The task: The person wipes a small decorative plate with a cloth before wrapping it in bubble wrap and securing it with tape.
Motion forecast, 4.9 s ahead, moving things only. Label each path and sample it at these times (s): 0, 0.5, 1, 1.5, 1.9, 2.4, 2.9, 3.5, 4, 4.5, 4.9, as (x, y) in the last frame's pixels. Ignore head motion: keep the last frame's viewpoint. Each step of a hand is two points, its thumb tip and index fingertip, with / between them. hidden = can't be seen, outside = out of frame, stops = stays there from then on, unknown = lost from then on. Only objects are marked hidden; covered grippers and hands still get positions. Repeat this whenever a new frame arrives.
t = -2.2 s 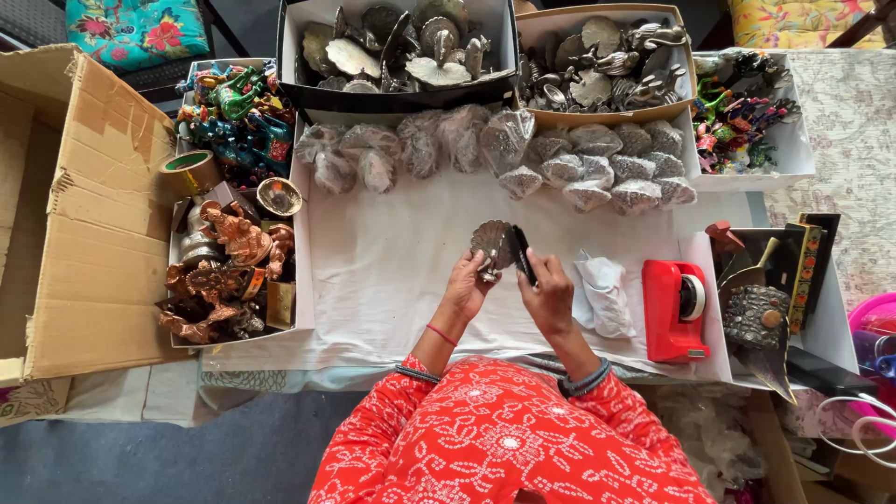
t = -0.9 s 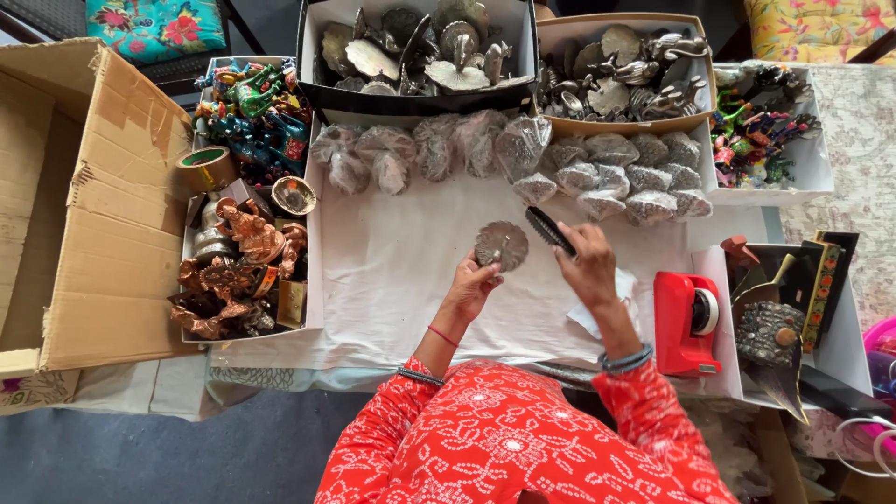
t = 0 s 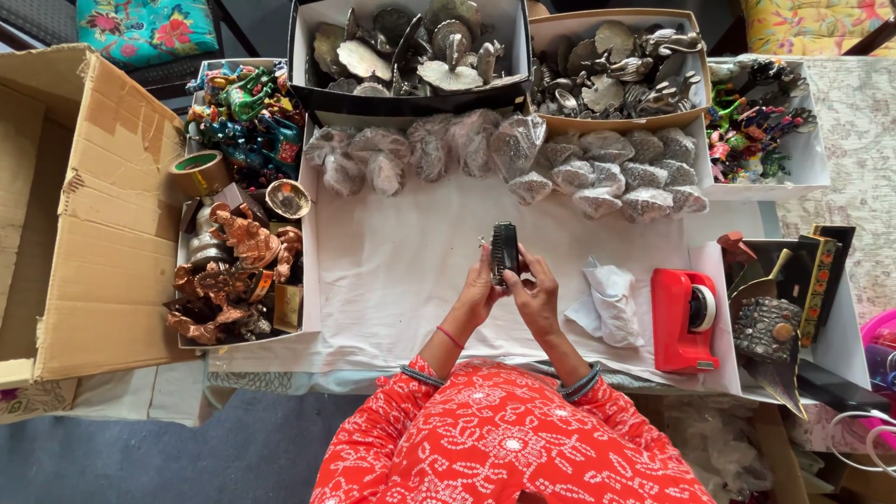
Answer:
scalloped metal decorative plate: (489, 256) (473, 241) (490, 237) (486, 249) (498, 259) (496, 263) (495, 256) (478, 246) (486, 247) (495, 254) (494, 252)
black brush: (505, 251) (499, 244) (477, 256) (508, 240) (535, 255) (513, 270) (484, 265) (508, 263) (499, 273) (522, 235) (521, 230)
left hand: (485, 244)/(515, 252) (470, 236)/(482, 225) (482, 241)/(494, 234) (486, 248)/(495, 242) (487, 252)/(499, 251) (489, 259)/(502, 257) (491, 263)/(501, 262) (470, 247)/(481, 243) (477, 249)/(487, 247) (491, 253)/(500, 252) (491, 250)/(500, 250)
right hand: (507, 273)/(517, 244) (501, 264)/(512, 233) (487, 277)/(486, 243) (516, 256)/(516, 226) (538, 270)/(541, 241) (528, 283)/(518, 259) (500, 280)/(491, 257) (521, 279)/(516, 253) (505, 280)/(496, 258) (523, 255)/(529, 226) (523, 249)/(530, 219)

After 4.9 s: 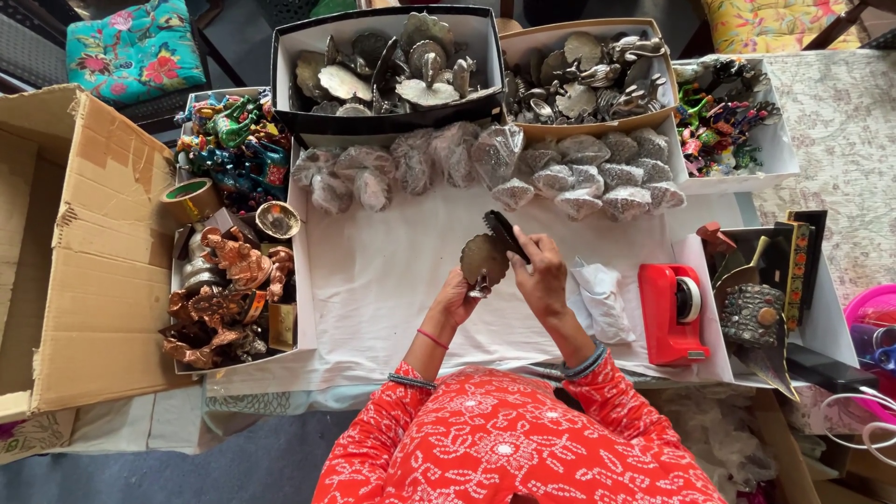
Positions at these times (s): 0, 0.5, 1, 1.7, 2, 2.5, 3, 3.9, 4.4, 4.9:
black brush: (507, 237) (517, 273) (484, 256) (505, 257) (471, 264) (482, 251) (514, 258) (503, 271) (507, 246) (481, 258)
left hand: (480, 258)/(488, 257) (466, 250)/(474, 244) (479, 266)/(489, 267) (467, 254)/(476, 248) (477, 261)/(484, 259) (476, 263)/(485, 262) (469, 251)/(454, 231) (475, 268)/(454, 234) (483, 281)/(466, 236) (481, 281)/(462, 234)
right hand: (510, 255)/(515, 225) (517, 288)/(526, 260) (493, 271)/(491, 243) (509, 273)/(511, 246) (482, 278)/(477, 252) (488, 268)/(492, 238) (511, 279)/(526, 250) (505, 289)/(507, 258) (528, 253)/(516, 233) (503, 255)/(487, 240)

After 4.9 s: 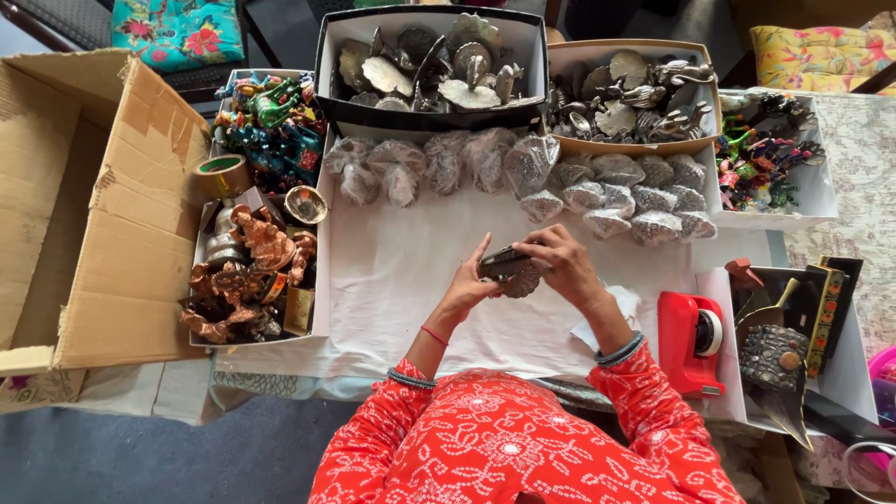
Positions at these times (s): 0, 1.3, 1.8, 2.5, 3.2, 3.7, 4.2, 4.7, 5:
scalloped metal decorative plate: (515, 274) (487, 245) (495, 237) (497, 242) (511, 260) (514, 263) (521, 273) (513, 262) (494, 241)
black brush: (505, 260) (514, 269) (501, 277) (546, 264) (519, 262) (513, 265) (516, 257) (529, 239) (531, 253)
left hand: (502, 284)/(488, 235) (474, 248)/(489, 243) (474, 245)/(485, 244) (498, 270)/(496, 243) (500, 278)/(492, 224) (496, 280)/(503, 232) (506, 281)/(506, 237) (497, 276)/(493, 232) (488, 258)/(479, 227)
right hand: (528, 260)/(515, 244) (513, 288)/(523, 266) (506, 293)/(510, 269) (553, 279)/(558, 254) (544, 268)/(527, 249) (539, 273)/(521, 253) (545, 261)/(527, 244) (546, 251)/(540, 229) (536, 271)/(541, 249)

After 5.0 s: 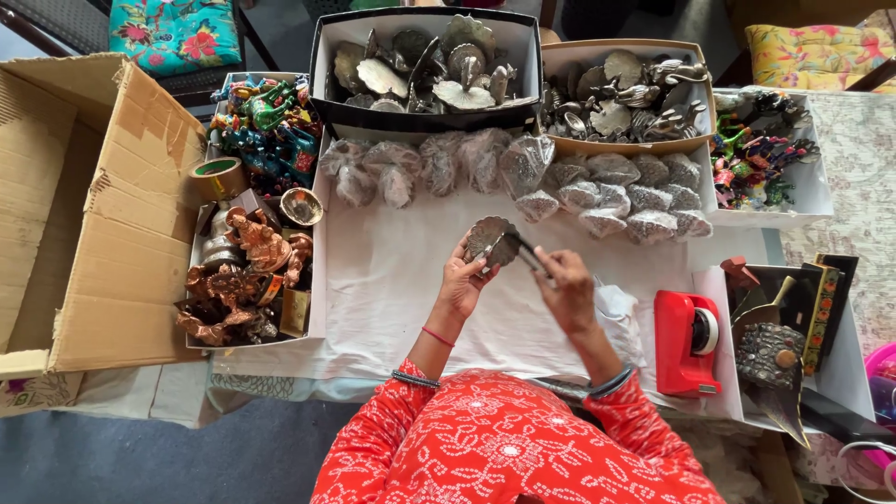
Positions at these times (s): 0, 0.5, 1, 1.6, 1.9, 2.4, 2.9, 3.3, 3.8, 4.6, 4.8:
scalloped metal decorative plate: (490, 242) (485, 244) (484, 239) (487, 243) (477, 237) (477, 238) (479, 242) (491, 261) (483, 251) (501, 269) (501, 272)
black brush: (526, 253) (501, 273) (499, 277) (514, 259) (524, 258) (507, 266) (518, 262) (510, 242) (557, 249) (579, 295) (617, 286)
left hand: (484, 259)/(475, 229) (471, 242)/(478, 237) (468, 243)/(479, 233) (478, 250)/(485, 238) (470, 245)/(475, 228) (458, 241)/(471, 230) (460, 242)/(472, 232) (456, 240)/(484, 252) (469, 247)/(475, 249) (488, 268)/(495, 262) (488, 270)/(493, 266)
right hand: (532, 272)/(537, 249) (502, 291)/(507, 272) (506, 293)/(507, 269) (521, 276)/(523, 254) (527, 278)/(536, 253) (510, 287)/(516, 261) (520, 279)/(525, 256) (523, 257)/(518, 231) (558, 263)/(567, 242) (581, 307)/(595, 294) (615, 298)/(634, 287)

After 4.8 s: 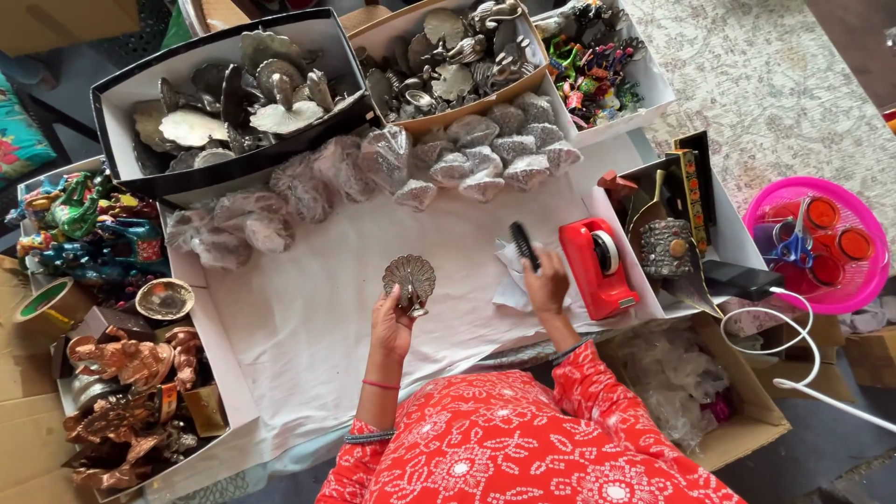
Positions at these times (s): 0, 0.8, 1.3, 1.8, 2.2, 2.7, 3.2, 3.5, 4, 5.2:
scalloped metal decorative plate: (409, 281) (416, 282) (420, 277) (403, 289) (385, 280) (407, 293) (398, 282) (393, 275) (391, 287) (365, 269)
black brush: (524, 246) (555, 261) stops
white cloth: (519, 276) (521, 275) (433, 242) (414, 270) (418, 305) (416, 271) (417, 261) (434, 230) (399, 263) (387, 277)
left hand: (395, 286)/(399, 278) (401, 291)/(407, 279) (399, 282)/(409, 269) (392, 287)/(403, 275) (363, 284)/(372, 274) (417, 303)/(415, 280) (414, 307)/(407, 272) (396, 303)/(381, 267) (375, 286)/(385, 276) (359, 276)/(374, 253)
right hand: (523, 261)/(535, 244) (517, 284)/(524, 246) (445, 264)/(444, 239) (425, 291)/(411, 275) (433, 324)/(416, 303) (411, 283)/(411, 286) (410, 308)/(403, 311) (451, 230)/(435, 228) (418, 301)/(396, 279) (392, 308)/(376, 292)

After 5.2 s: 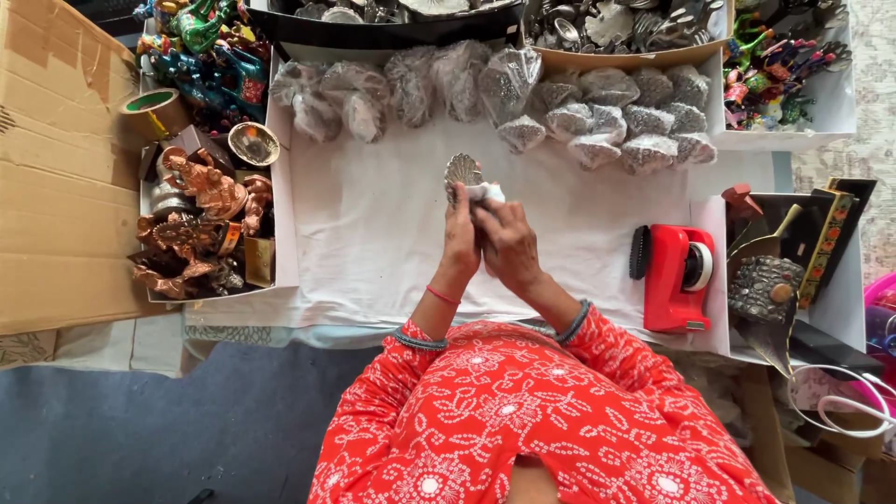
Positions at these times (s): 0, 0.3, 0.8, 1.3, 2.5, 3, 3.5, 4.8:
scalloped metal decorative plate: (463, 181) (453, 180) (476, 206) (489, 188) (468, 165) (454, 195) hidden (458, 214)
white cloth: (486, 196) (484, 230) (498, 172) (509, 210) (468, 186) (488, 198) (468, 188) (472, 188)
left hand: (456, 185)/(477, 169) (440, 180)/(458, 164) (471, 193)/(486, 197) (454, 180)/(454, 164) (463, 164)/(476, 144) (450, 179)/(475, 154) (473, 203)/(468, 191) (465, 220)/(441, 180)
right hand: (480, 228)/(473, 206) (495, 243)/(481, 224) (500, 200)/(488, 178) (510, 200)/(513, 190) (467, 214)/(466, 190) (492, 217)/(490, 195) (472, 218)/(470, 191) (467, 213)/(457, 203)

